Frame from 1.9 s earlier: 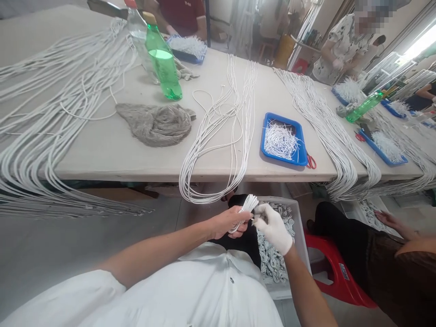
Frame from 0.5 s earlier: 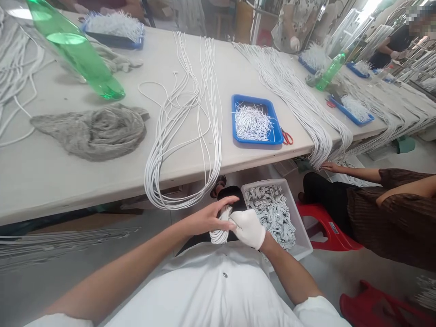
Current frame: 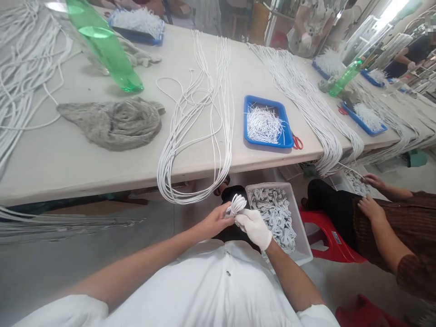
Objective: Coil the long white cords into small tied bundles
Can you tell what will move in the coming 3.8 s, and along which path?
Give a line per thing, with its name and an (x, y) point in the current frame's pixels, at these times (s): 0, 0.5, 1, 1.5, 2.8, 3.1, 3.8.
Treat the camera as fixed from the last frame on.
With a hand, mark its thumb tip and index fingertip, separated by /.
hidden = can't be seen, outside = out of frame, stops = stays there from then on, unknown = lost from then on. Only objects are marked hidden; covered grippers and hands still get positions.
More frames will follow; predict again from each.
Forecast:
coiled white cord bundle: (236, 206) (228, 214) (230, 212) (234, 212) hidden hidden hidden
left hand: (239, 220)/(240, 213) (234, 228)/(236, 229) (237, 226)/(236, 220) (240, 232)/(240, 222) (224, 217)/(223, 218) (208, 204)/(208, 206) (182, 216)/(185, 221)
right hand: (238, 217)/(238, 229) (235, 216)/(239, 224) (240, 216)/(238, 215) (242, 216)/(241, 222) unknown

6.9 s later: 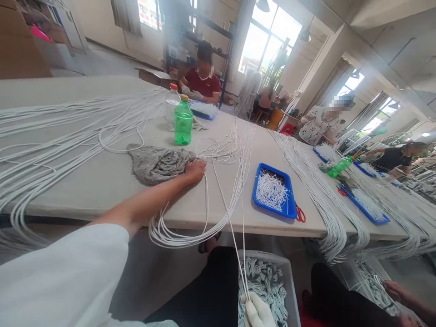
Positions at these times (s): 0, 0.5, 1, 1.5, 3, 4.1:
long white cord: (243, 272) (242, 283) (244, 277) (236, 288) (224, 298) (230, 306)

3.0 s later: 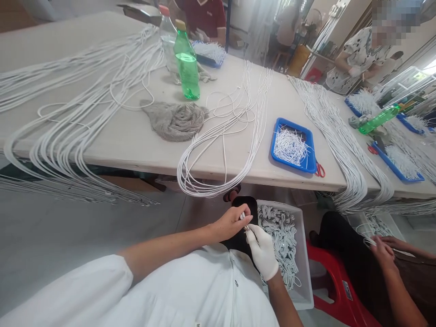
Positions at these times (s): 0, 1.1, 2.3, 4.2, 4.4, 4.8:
long white cord: (246, 224) (251, 229) (254, 187) (268, 199) (251, 177) (256, 191)
left hand: (253, 217)/(249, 221) (256, 247)/(248, 241) (255, 195)/(268, 199) (272, 206)/(275, 212) (257, 178)/(257, 182) (264, 188)/(267, 194)
right hand: (251, 231)/(244, 235) (262, 230)/(255, 230) (284, 220)/(278, 217) (282, 224)/(276, 218) (284, 218)/(276, 212) (281, 216)/(277, 217)

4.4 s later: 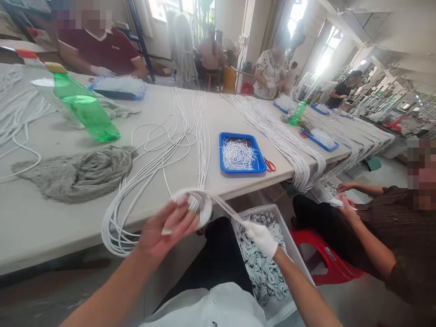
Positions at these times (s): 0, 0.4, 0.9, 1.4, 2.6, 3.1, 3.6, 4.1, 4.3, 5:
long white cord: (196, 205) (209, 215) (225, 227) (221, 238) (216, 238) (223, 240) (217, 252) (211, 252) (212, 253) (208, 242)
left hand: (196, 206)/(199, 210) (207, 212)/(212, 217) (235, 237)/(233, 245) (229, 243)/(234, 250) (225, 261)/(218, 268) (224, 254)/(223, 232) (225, 268)/(229, 267) (229, 271)/(229, 262) (229, 268)/(229, 261) (223, 245)/(221, 247)
right hand: (247, 227)/(240, 224) (248, 225)/(245, 227) (240, 231)/(233, 215) (229, 241)/(225, 215) (224, 233)/(212, 223) (236, 236)/(226, 227) (220, 239)/(212, 232) (218, 240)/(204, 231) (217, 238)/(203, 231) (219, 236)/(224, 237)

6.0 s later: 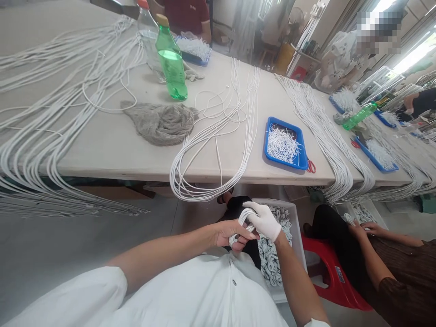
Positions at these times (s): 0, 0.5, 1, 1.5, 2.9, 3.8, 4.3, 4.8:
long white cord: (244, 224) (251, 226) (255, 216) (247, 196) (231, 204) (250, 180) (264, 229) (249, 200)
white twist tie: hidden hidden hidden hidden hidden (269, 192) (256, 219) (255, 206)
left hand: (255, 237)/(257, 239) (261, 242)/(260, 238) (268, 229)/(257, 231) (260, 195)/(254, 201) (242, 204)/(233, 212) (260, 188)/(257, 190) (264, 243)/(253, 239) (258, 201)/(252, 205)
right hand: (251, 213)/(243, 205) (258, 208)/(253, 217) (259, 201)/(256, 212) (249, 220)/(260, 185) (292, 153)/(290, 153) (281, 203)/(278, 203) (259, 204)/(260, 209) (262, 208)/(258, 214)

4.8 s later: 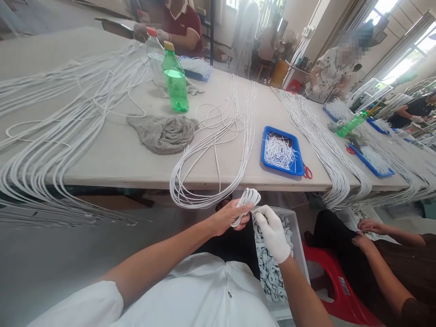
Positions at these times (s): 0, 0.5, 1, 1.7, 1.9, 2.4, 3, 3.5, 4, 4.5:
long white cord: (246, 204) (247, 209) (248, 217) (242, 215) (243, 214) (238, 230) (248, 225) (243, 236) (250, 232) (241, 237)
white twist tie: (252, 211) (250, 216) hidden hidden hidden (239, 230) hidden hidden hidden hidden
left hand: (255, 205)/(249, 210) (257, 210)/(250, 215) (256, 218)/(251, 225) (252, 212)/(246, 221) (253, 211)/(246, 220) (252, 221)/(255, 215) (252, 237)/(249, 237) (264, 227)/(266, 224) (255, 232)/(253, 214) (252, 242)/(250, 247)
right hand: (260, 213)/(255, 218) (254, 218)/(252, 227) (262, 208)/(254, 207) (242, 227)/(248, 222) (247, 221)/(248, 227) (247, 234)/(250, 245) (255, 230)/(254, 237) (250, 241)/(250, 250) (251, 237)/(249, 248) (249, 238)/(249, 243)

